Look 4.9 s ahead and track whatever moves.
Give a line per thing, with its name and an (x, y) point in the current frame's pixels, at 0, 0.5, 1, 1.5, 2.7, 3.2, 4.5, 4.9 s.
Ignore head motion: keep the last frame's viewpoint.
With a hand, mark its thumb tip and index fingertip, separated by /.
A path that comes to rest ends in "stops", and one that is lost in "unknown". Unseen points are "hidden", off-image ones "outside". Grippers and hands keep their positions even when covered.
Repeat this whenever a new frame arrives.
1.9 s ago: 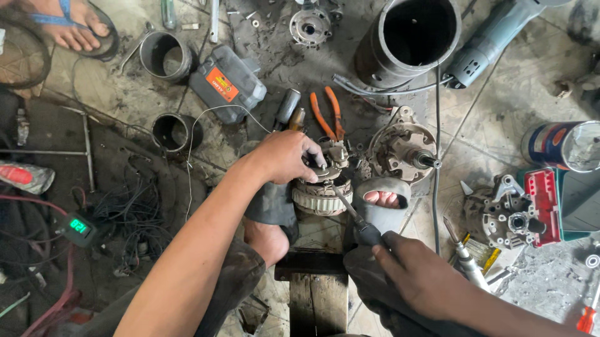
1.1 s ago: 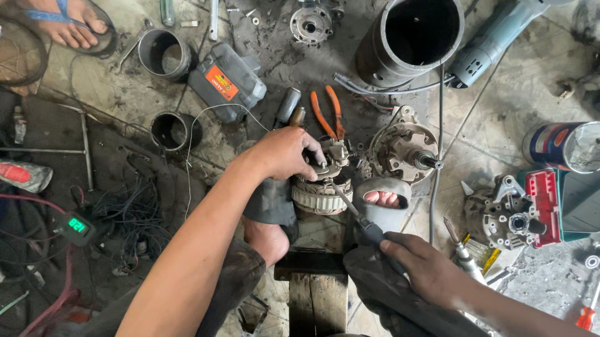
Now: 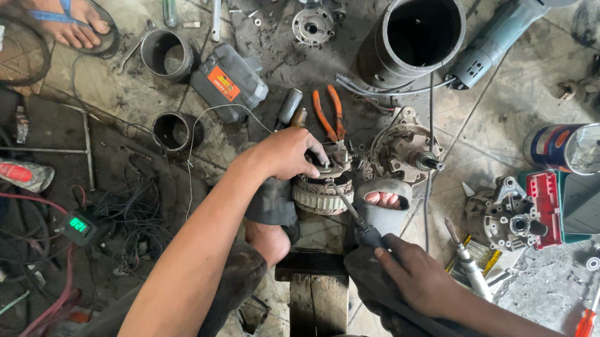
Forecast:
soldering iron with dark handle: (368, 234) (372, 228) (384, 223) (386, 216) (384, 235) (396, 224) (404, 226) (405, 226)
left hand: (314, 178)/(323, 162) (313, 178)/(322, 162) (315, 175)/(325, 161) (317, 177)/(325, 163) (318, 174)/(329, 159) (314, 161)/(324, 148) (331, 159)/(336, 150) (333, 176)/(338, 164)
right hand: (381, 256)/(390, 235) (395, 244)/(396, 237) (393, 247)/(407, 232) (406, 249)/(409, 220) (399, 273)/(382, 249) (404, 249)/(412, 233) (405, 248)/(420, 253) (406, 248)/(418, 247)

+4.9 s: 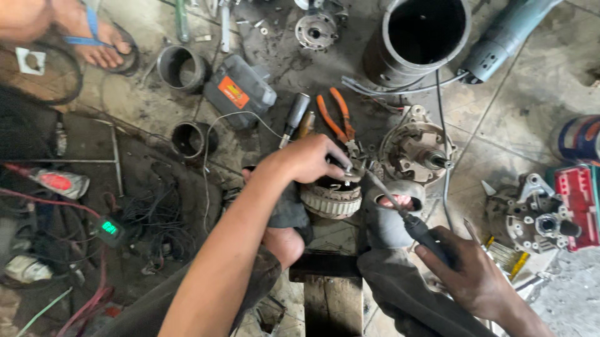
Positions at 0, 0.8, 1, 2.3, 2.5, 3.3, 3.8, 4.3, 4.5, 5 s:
soldering iron with dark handle: (415, 227) (432, 227) (438, 233) (389, 209) (378, 196) (373, 197) (367, 198) (356, 194) (355, 195) (356, 200)
horseshoe-shaped rectifier plate: (345, 168) (346, 177) (342, 177) (334, 172) (335, 168) (332, 174) (333, 171) (330, 172) (331, 174) (322, 170)
left hand: (341, 177)/(346, 166) (307, 201)/(321, 196) (305, 196)/(319, 186) (298, 162)/(312, 145) (306, 169)/(311, 155) (306, 168)/(312, 163) (304, 173)/(309, 164) (299, 174)/(310, 160) (304, 174)/(311, 160) (302, 174)/(313, 165)
right hand: (415, 248)/(430, 249) (429, 250)/(438, 245) (434, 257)/(441, 256) (400, 234)/(406, 211) (387, 219)/(405, 202) (383, 223)/(397, 201) (374, 227)/(394, 215) (369, 222)/(392, 216) (371, 221)/(394, 219) (379, 228)/(395, 229)

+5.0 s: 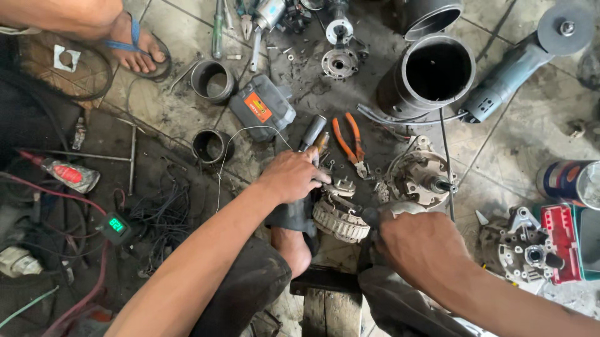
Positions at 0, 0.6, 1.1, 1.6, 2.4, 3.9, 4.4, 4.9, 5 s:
soldering iron with dark handle: (370, 215) (383, 228) (388, 214) (389, 207) (409, 220) (385, 225) (391, 228) (376, 225) (379, 230)
right hand: (392, 242)/(407, 244) (391, 249)/(403, 237) (419, 235)/(406, 205) (413, 230)/(413, 209) (419, 243)/(421, 213) (416, 251)/(403, 217) (395, 237)/(404, 221) (395, 261)/(397, 239) (400, 262)/(402, 242)

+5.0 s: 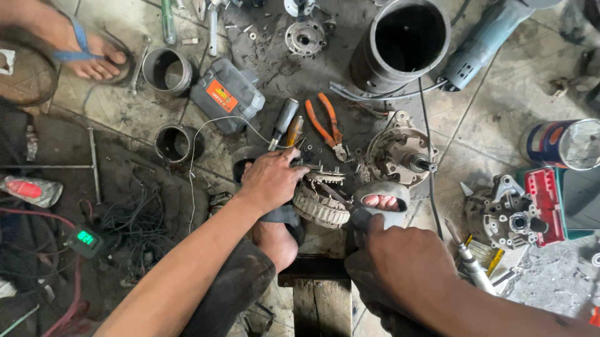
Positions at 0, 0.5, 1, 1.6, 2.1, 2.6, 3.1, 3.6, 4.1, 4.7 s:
soldering iron with dark handle: (361, 219) (366, 225) (358, 211) (408, 199) (463, 171) (433, 125) (429, 139) (440, 149) (430, 155) (369, 169)
ring-shaped alternator stator: (322, 205) (322, 205) (322, 205) (322, 205) (322, 205) (322, 205) (330, 211) (327, 208) (325, 218) (325, 217)
horseshoe-shaped rectifier plate: (322, 174) (324, 174) (326, 174) (322, 143) (309, 86) (288, 98) stops
left hand: (295, 179)/(305, 172) (297, 179)/(306, 171) (302, 178)/(309, 172) (297, 146)/(298, 136) (283, 96)/(282, 86) (299, 158)/(291, 154) (311, 187)/(284, 201) (316, 186)/(286, 187) (316, 217)/(306, 192) (314, 206)/(308, 188)
right hand: (383, 250)/(385, 228) (371, 241)/(385, 236) (380, 246)/(376, 213) (426, 239)/(435, 210) (456, 196)/(474, 178) (431, 152)/(444, 137) (424, 167)/(436, 155) (435, 175)/(443, 162) (428, 184)/(436, 170) (368, 203)/(393, 176)

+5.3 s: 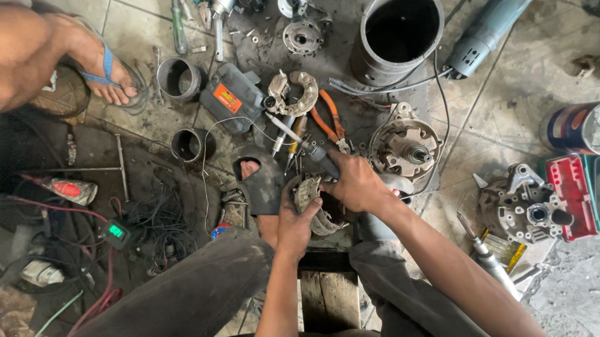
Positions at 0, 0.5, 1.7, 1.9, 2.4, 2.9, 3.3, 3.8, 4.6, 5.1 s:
soldering iron with dark handle: (317, 154) (312, 159) (324, 150) (322, 150) (322, 147) (322, 152) (348, 132) (339, 134) (467, 128) (491, 130)
ring-shaped alternator stator: (320, 205) (320, 204) (320, 203) (319, 203) (319, 202) (319, 205) (312, 200) (289, 204) (254, 191) (294, 183)
left hand: (320, 201)/(303, 177) (317, 196)/(302, 181) (313, 204)/(303, 177) (314, 204)/(305, 178) (316, 203)/(307, 178) (317, 198)/(306, 180) (292, 198)/(287, 176) (237, 211)/(266, 182) (206, 209)/(240, 174) (245, 202)/(261, 162)
right hand: (321, 186)/(330, 153) (323, 188)/(326, 153) (323, 188)/(338, 158) (322, 191)/(337, 160) (322, 190)/(336, 159) (321, 190)/(337, 159) (345, 156)/(364, 134) (341, 156)/(359, 141) (459, 151)/(477, 129) (479, 147)/(495, 145)

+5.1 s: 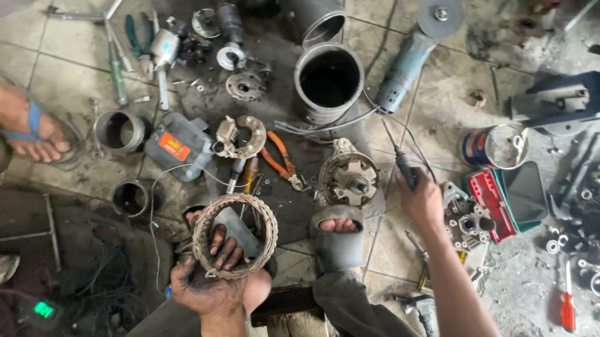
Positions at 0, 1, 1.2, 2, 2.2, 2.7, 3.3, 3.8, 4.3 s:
soldering iron with dark handle: (402, 162) (381, 171) stops
ring-shaped alternator stator: (234, 236) (265, 230) (271, 225) (282, 254) (286, 257) (288, 267) (291, 271) (291, 267) (293, 263)
left hand: (184, 265)/(199, 219) (215, 244)/(233, 227) (227, 238)/(239, 228) (238, 278)/(249, 223) (250, 287)/(262, 233) (266, 299)/(275, 247) (284, 301)/(287, 257) (298, 299)/(298, 266) (301, 298)/(296, 269)
right hand: (397, 176)/(409, 172) (392, 198)/(412, 184) (349, 222)/(356, 200) (315, 243)/(308, 213) (315, 248)/(306, 213) (325, 280)/(324, 248) (331, 275)/(332, 263) (335, 270)/(329, 256) (339, 272)/(337, 257)

